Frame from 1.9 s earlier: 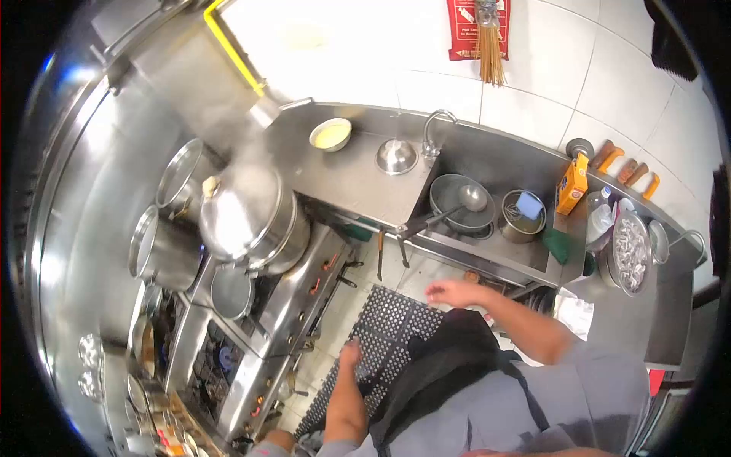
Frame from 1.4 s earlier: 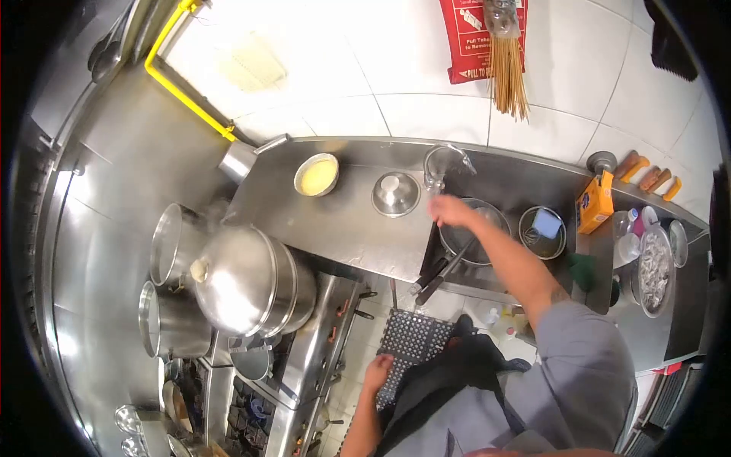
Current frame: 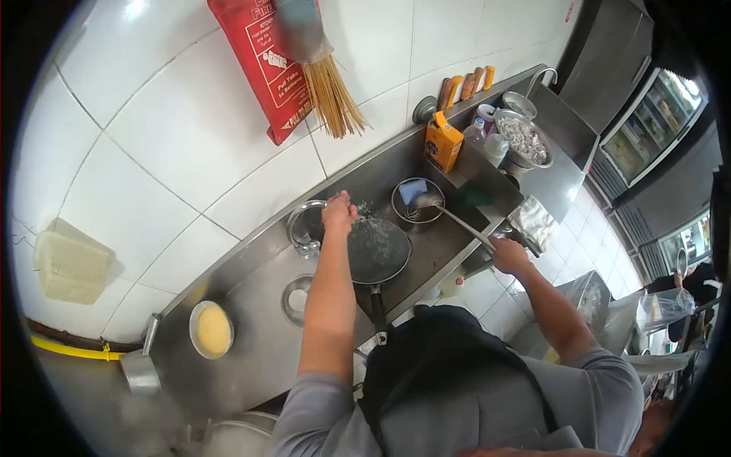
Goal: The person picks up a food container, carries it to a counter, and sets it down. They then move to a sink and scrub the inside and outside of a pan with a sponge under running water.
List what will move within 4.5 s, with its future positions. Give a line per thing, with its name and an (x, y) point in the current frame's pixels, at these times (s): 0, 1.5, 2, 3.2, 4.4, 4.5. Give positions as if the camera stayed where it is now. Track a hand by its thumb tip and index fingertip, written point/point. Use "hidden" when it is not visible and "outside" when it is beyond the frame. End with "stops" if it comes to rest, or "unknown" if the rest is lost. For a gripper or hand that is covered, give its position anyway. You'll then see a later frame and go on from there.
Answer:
green scouring pad: (475, 194) (353, 261) (368, 270) (378, 272) (404, 215) (407, 192)
left hand: (344, 193)/(347, 195) (378, 300)/(359, 311) (374, 301)/(359, 313) (374, 303)/(360, 314) (386, 305)/(378, 306) (387, 310)/(382, 309)
right hand: (498, 254)/(492, 239) (360, 266)/(345, 258) (368, 282)/(366, 282) (383, 282)/(375, 275) (414, 217)/(413, 217) (415, 197)/(413, 196)

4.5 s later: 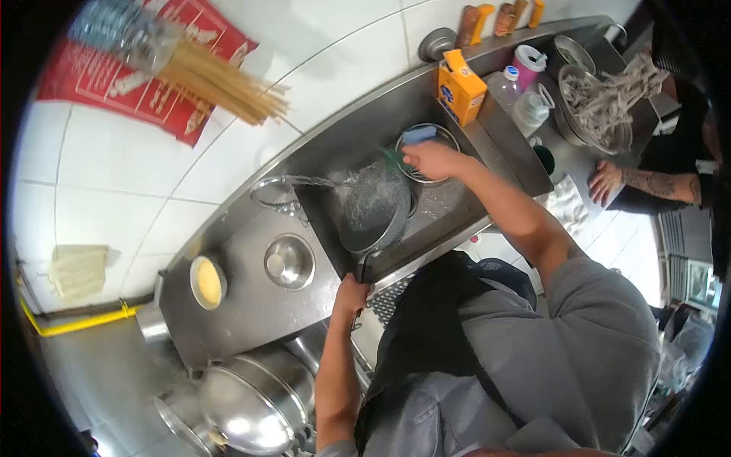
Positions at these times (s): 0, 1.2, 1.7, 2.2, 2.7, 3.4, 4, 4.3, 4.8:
metal wok with black handle: (375, 208) (378, 218) (382, 193) (360, 210) (387, 221) (390, 211) (381, 202) (383, 198) (382, 189)
green scouring pad: (395, 159) (363, 174) (390, 233) (415, 170) (374, 208) (401, 200) (393, 213) (397, 206) (408, 193)
left hand: (364, 287)/(359, 284) (375, 295)/(369, 301) (378, 298)/(374, 289) (347, 343)/(339, 335) (382, 322)/(374, 318) (394, 308)/(388, 303) (391, 310)/(383, 304) (394, 307)/(385, 302) (384, 314)/(376, 308)
right hand: (406, 165)/(406, 161) (358, 188)/(363, 169) (394, 234)/(403, 204) (409, 154)/(388, 162) (380, 215)/(373, 191) (404, 217)/(401, 194) (399, 223)/(403, 196) (403, 215)/(407, 190) (412, 198)/(422, 185)

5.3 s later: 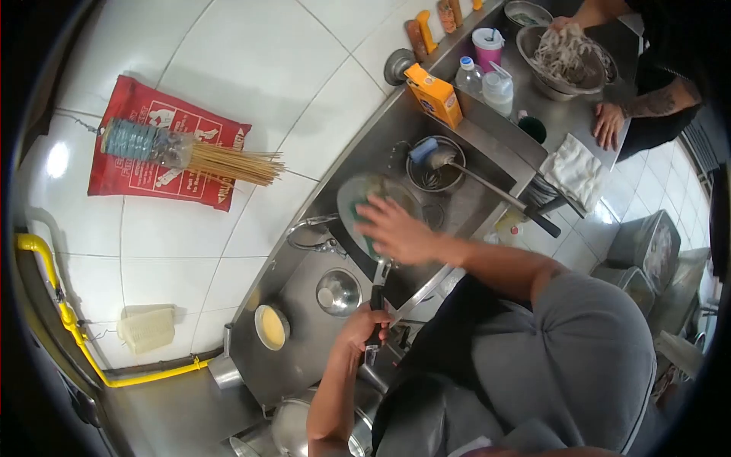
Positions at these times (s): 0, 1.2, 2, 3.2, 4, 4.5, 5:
metal wok with black handle: (379, 218) (373, 268) (376, 268) (392, 256) (401, 255) (394, 253) (389, 256)
green scouring pad: (364, 216) (351, 248) (348, 243) (363, 236) (386, 223) (398, 216) (376, 237)
left hand: (392, 319)/(385, 313) (384, 339)/(382, 343) (404, 340)/(403, 340) (398, 336)/(393, 328) (406, 335)/(401, 326) (393, 318)/(387, 317) (398, 323)/(394, 320)
right hand: (374, 240)/(360, 219) (357, 252)/(350, 241) (347, 247)/(347, 236) (361, 231)/(364, 227) (373, 214)/(375, 215) (398, 216)/(402, 220) (372, 245)/(376, 227)

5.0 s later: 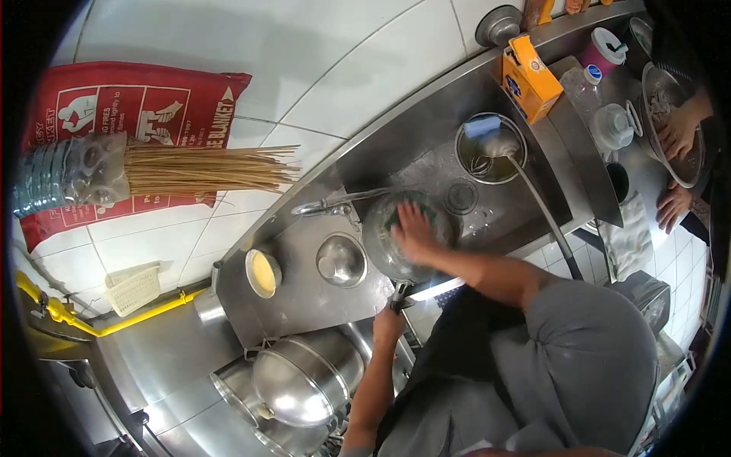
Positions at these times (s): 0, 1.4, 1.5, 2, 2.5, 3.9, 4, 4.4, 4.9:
metal wok with black handle: (407, 235) (401, 239) (401, 238) (401, 239) (401, 240) (400, 238) (403, 238) (441, 241) (420, 245)
green scouring pad: (400, 218) (399, 207) (403, 228) (400, 219) hidden hidden (442, 222) (467, 194) (445, 200)
left hand: (398, 314)/(395, 307) (397, 321)/(393, 311) (396, 319)/(392, 311) (394, 320)/(391, 315) (395, 321)/(391, 316) (400, 318)/(392, 314) (399, 318)/(394, 317) (414, 324)/(410, 323) (409, 323)/(401, 317)
right hand: (393, 228)/(403, 204) (393, 209)/(408, 194) (388, 241)/(402, 219) (380, 228)/(387, 208) (380, 199)/(387, 197) (430, 207)/(429, 206) (440, 214)/(440, 216) (468, 190)/(464, 188) (445, 208)/(443, 201)

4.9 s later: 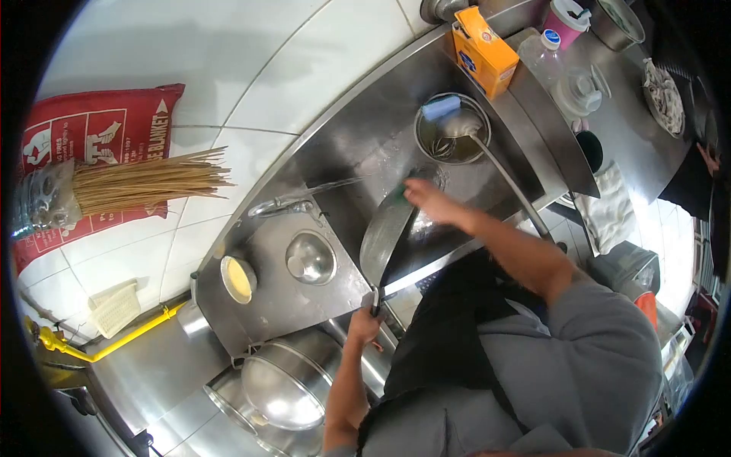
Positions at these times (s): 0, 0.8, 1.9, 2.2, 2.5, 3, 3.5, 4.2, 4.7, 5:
metal wok with black handle: (388, 234) (382, 238) (403, 255) (373, 217) (352, 214) (368, 180) (367, 181) (364, 189) (369, 193) (371, 182)
green scouring pad: (407, 186) (412, 176) (388, 207) (377, 121) hidden hidden hidden hidden hidden (461, 152)
steel wool scrubber: hidden hidden hidden hidden hidden hidden hidden (428, 140) (376, 138) (380, 169)
left hand: (385, 316)/(377, 310) (384, 313)/(376, 311) (331, 313)/(327, 278) (322, 272)/(333, 276) (318, 245)/(335, 257) (323, 181)/(333, 187) (317, 172)/(330, 189) (324, 184)/(339, 202) (333, 183)/(347, 201) (336, 186)/(352, 198)
right hand: (407, 194)/(405, 187) (409, 175)/(399, 178) (348, 223)/(392, 179) (346, 105)/(389, 97) (449, 155)/(453, 152) (455, 149)/(456, 149) (451, 150)/(454, 148) (441, 140)/(436, 134) (380, 151)/(374, 133) (360, 199)/(370, 163)

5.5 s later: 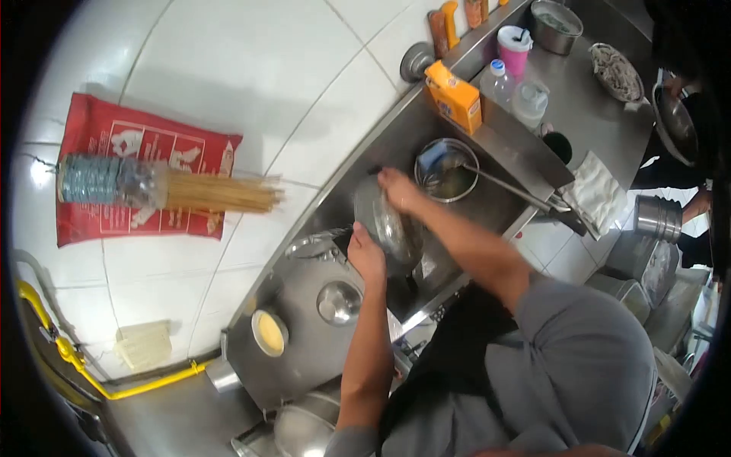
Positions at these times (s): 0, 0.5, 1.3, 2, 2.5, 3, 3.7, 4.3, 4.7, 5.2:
steel wool scrubber: (380, 176) (387, 198) (383, 199) (378, 199) hidden hidden hidden hidden hidden hidden
left hand: (355, 231)/(368, 240) (353, 225)/(369, 232) (349, 230)/(366, 234) (350, 231)/(367, 240) (350, 229)/(364, 234) (349, 234)/(366, 238) (339, 229)/(357, 235) (341, 233)/(360, 236) (337, 234)/(356, 234) (334, 234)/(338, 234)
right hand: (378, 178)/(383, 173) (380, 209)/(386, 186) (371, 193)/(371, 178) (372, 208)/(372, 193) (376, 188)/(377, 177) (377, 176)/(379, 177) (367, 208)/(374, 189) (383, 170)/(384, 182) (358, 218)/(365, 195) (381, 188)/(393, 172)

